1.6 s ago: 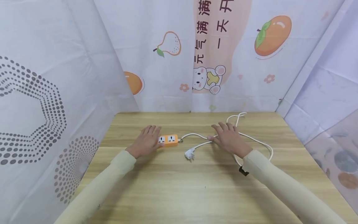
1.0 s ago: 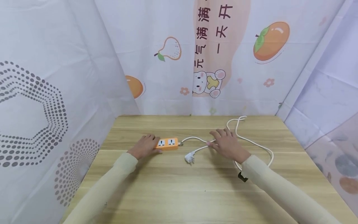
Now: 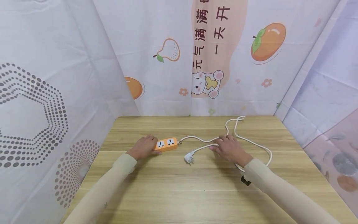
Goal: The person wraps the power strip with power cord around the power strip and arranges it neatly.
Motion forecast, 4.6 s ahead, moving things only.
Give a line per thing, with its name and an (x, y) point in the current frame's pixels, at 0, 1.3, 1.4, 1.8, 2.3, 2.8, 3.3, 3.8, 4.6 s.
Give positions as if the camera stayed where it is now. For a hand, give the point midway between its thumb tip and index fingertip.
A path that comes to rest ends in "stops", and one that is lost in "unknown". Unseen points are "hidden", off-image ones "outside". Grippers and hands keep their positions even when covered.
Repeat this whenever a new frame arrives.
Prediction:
orange power strip with white cord: (164, 144) (164, 141) (164, 142) (166, 141) (170, 144) (174, 147) (176, 156) (175, 163) (170, 146)
left hand: (157, 150) (157, 148) (156, 149) (159, 149) (163, 152) (167, 155) (169, 163) (168, 168) (166, 153)
right hand: (212, 146) (195, 151) (195, 151) (192, 156) (190, 159) (193, 159) (196, 149) (194, 152) (188, 146)

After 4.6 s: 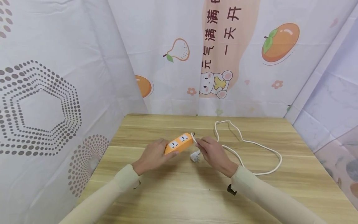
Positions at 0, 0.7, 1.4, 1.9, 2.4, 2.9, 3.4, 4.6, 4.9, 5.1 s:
orange power strip with white cord: (177, 144) (179, 156) (180, 159) (175, 145) (172, 142) (178, 153) (176, 154) (177, 157) (177, 154) (174, 149)
left hand: (173, 151) (176, 160) (176, 165) (174, 149) (171, 146) (179, 150) (178, 152) (184, 154) (181, 149) (177, 144)
right hand: (194, 145) (195, 153) (196, 149) (188, 147) (194, 150) (191, 160) (193, 161) (190, 150) (190, 149) (192, 152)

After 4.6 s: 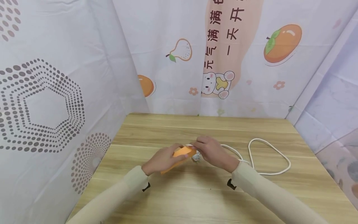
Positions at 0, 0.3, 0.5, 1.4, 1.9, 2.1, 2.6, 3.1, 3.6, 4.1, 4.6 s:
orange power strip with white cord: (179, 156) (179, 154) (176, 148) (179, 165) (181, 157) (179, 152) (179, 146) (182, 150) (185, 162) (188, 163) (189, 157)
left hand: (185, 153) (182, 148) (179, 143) (183, 166) (181, 165) (179, 158) (180, 151) (185, 151) (187, 167) (185, 168) (188, 160)
right hand: (191, 149) (192, 148) (194, 152) (196, 155) (192, 150) (192, 148) (194, 149) (199, 157) (201, 165) (201, 158) (199, 151)

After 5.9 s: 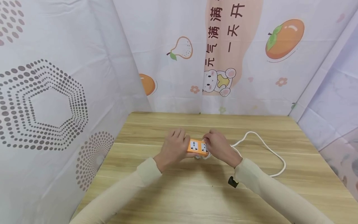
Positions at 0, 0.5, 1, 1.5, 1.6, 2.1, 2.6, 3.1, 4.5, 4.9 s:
orange power strip with white cord: (191, 146) (189, 139) (182, 131) (184, 136) (185, 137) (188, 141) (193, 153) (193, 157) (190, 150) (189, 147)
left hand: (191, 148) (185, 142) (178, 137) (180, 141) (180, 142) (183, 146) (188, 155) (189, 162) (187, 154) (186, 151)
right hand: (203, 141) (202, 141) (200, 146) (199, 147) (200, 147) (203, 149) (206, 150) (205, 151) (201, 143) (202, 142)

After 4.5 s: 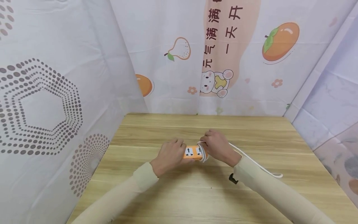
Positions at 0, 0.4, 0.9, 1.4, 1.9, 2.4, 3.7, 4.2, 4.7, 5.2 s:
orange power strip with white cord: (189, 152) (188, 149) (186, 147) (182, 140) (180, 141) (181, 140) (192, 156) (192, 162) (192, 157) (186, 150)
left hand: (186, 157) (185, 154) (183, 151) (178, 146) (177, 146) (177, 145) (188, 163) (187, 167) (188, 162) (183, 154)
right hand: (200, 144) (200, 144) (201, 143) (203, 149) (199, 152) (198, 154) (206, 149) (200, 153) (200, 151) (201, 148)

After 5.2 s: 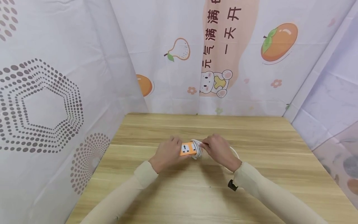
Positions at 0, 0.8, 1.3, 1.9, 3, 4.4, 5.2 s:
orange power strip with white cord: (185, 149) (183, 144) (183, 143) (185, 144) (187, 144) (191, 145) (191, 148)
right hand: (200, 147) (200, 151) (202, 153) (202, 158) stops

